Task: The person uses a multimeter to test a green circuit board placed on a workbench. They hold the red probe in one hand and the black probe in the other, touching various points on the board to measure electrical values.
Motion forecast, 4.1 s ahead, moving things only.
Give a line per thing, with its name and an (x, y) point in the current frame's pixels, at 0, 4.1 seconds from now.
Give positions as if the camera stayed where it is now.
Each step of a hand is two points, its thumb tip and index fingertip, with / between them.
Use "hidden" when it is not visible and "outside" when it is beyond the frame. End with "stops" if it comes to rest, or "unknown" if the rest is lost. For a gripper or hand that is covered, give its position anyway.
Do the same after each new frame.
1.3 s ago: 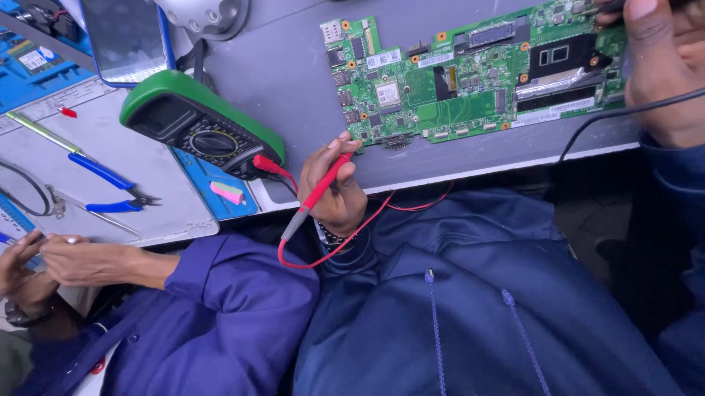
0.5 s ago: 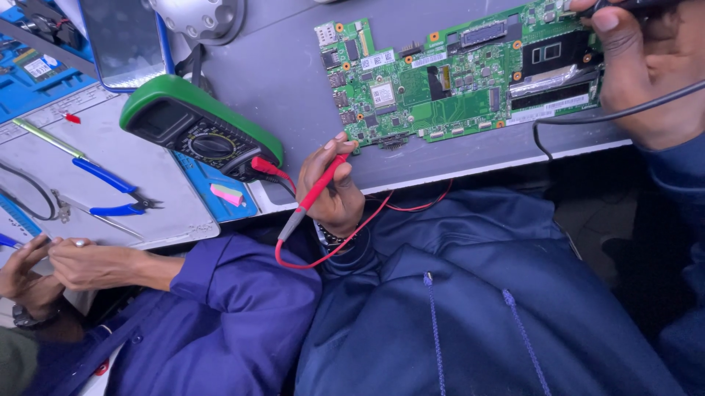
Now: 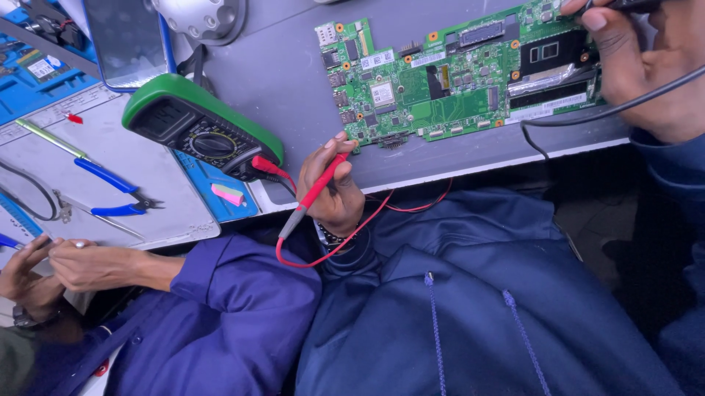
right hand: (598, 3)/(586, 5) outside/(601, 30)

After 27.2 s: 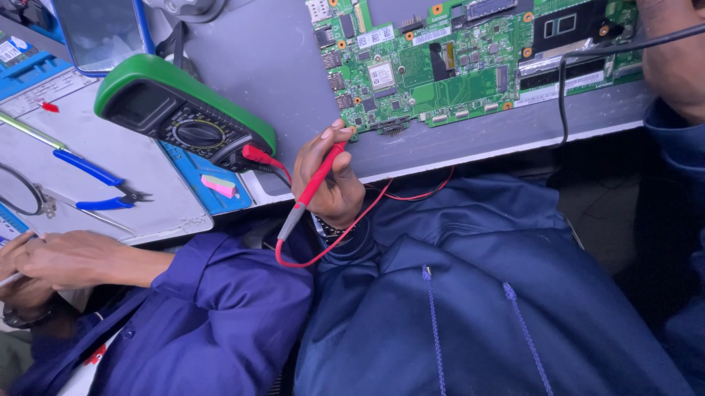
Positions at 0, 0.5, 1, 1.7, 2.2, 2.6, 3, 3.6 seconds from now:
red multimeter probe: (311, 188) (311, 189) (312, 184) (311, 186) (314, 172) (311, 168) stops
left hand: (349, 160)/(333, 134) (349, 161)/(333, 135) (349, 158)/(332, 131) (344, 150)/(329, 132) (343, 145)/(325, 134) (341, 140)/(326, 131) stops

